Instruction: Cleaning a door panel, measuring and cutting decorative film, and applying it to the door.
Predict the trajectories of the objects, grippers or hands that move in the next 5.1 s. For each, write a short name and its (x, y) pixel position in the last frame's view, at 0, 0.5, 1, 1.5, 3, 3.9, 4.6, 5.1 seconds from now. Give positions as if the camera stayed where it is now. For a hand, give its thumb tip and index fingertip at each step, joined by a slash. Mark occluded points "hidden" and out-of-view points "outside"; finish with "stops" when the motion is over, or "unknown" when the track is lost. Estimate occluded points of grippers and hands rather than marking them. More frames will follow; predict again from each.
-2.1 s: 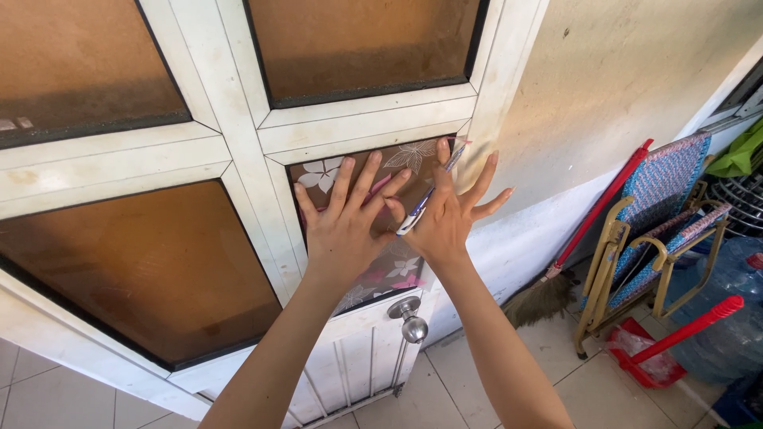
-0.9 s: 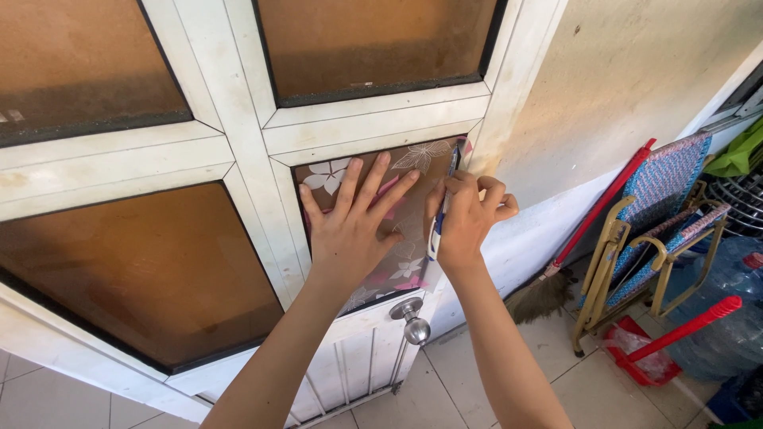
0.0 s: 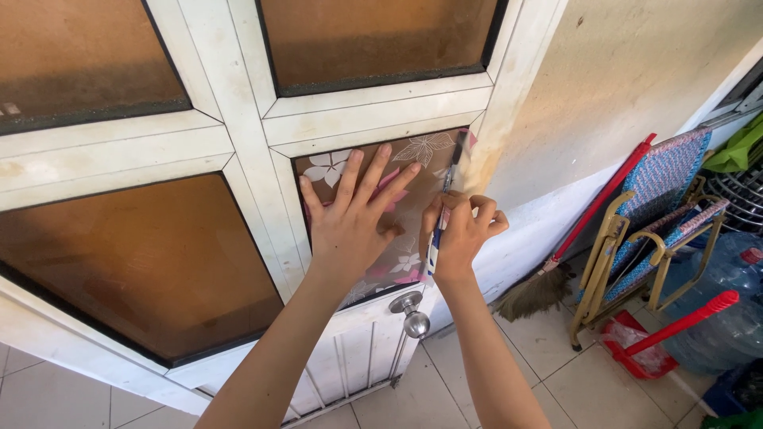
blue and white pen: (441, 220) (435, 234) (429, 251) (438, 233) (427, 286) (367, 295) (356, 315) (386, 318)
right hand: (443, 198)/(441, 204) (440, 222)/(436, 225) (434, 240)/(429, 241) (442, 220)/(437, 222) (426, 267)/(421, 267) (340, 290)/(354, 273) (336, 311)/(348, 295) (366, 308)/(378, 293)

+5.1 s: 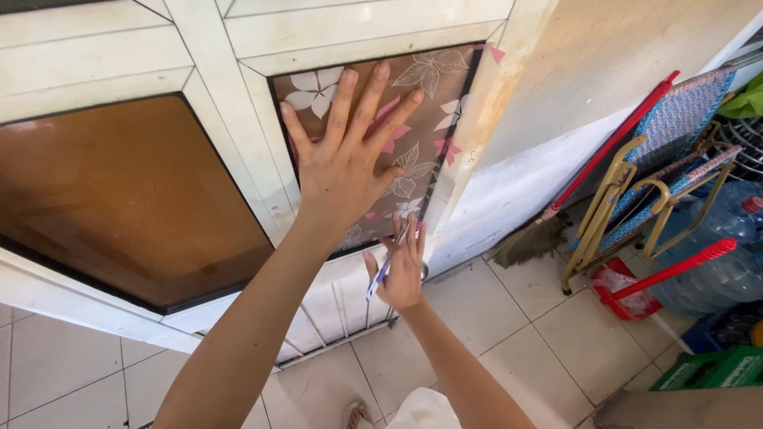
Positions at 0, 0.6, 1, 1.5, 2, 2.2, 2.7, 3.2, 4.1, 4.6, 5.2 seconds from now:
blue and white pen: (386, 265) (371, 253) (376, 242) (439, 268) (436, 212) (435, 210) (428, 226) (424, 239) (422, 252) (432, 221) (419, 260)
left hand: (402, 166)/(421, 92) (405, 190)/(449, 174) (395, 216)/(415, 185) (380, 201)/(416, 184) (379, 210)/(415, 184) (378, 213)/(415, 183) (381, 200)/(417, 183) (375, 211)/(418, 185) (378, 205)/(418, 186) (369, 201)/(416, 183) (371, 202)/(418, 186)
right hand: (365, 255)/(377, 239) (379, 235)/(380, 214) (358, 234)/(377, 221) (444, 240)/(429, 228) (426, 186)/(429, 187) (431, 185)/(430, 188) (428, 206)/(425, 208) (421, 222)/(420, 224) (418, 235)/(416, 236) (429, 201)/(427, 203) (415, 243)/(414, 246)

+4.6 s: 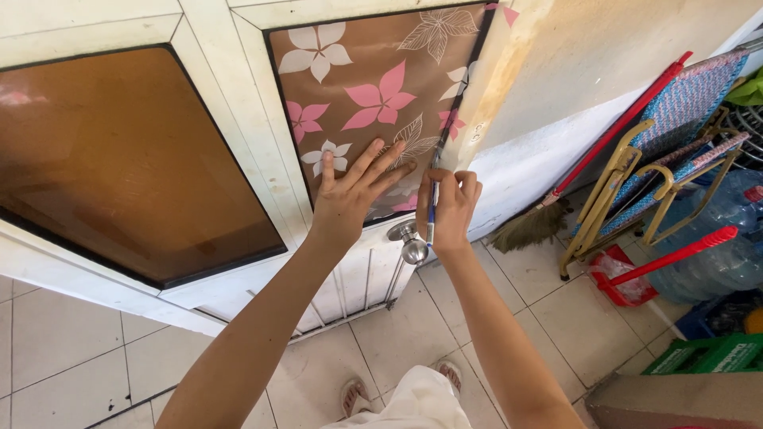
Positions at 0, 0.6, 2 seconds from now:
blue and white pen: (432, 200) (417, 240) (467, 189)
right hand: (429, 180)/(427, 181) (413, 224)/(413, 227) (455, 156)/(456, 179)

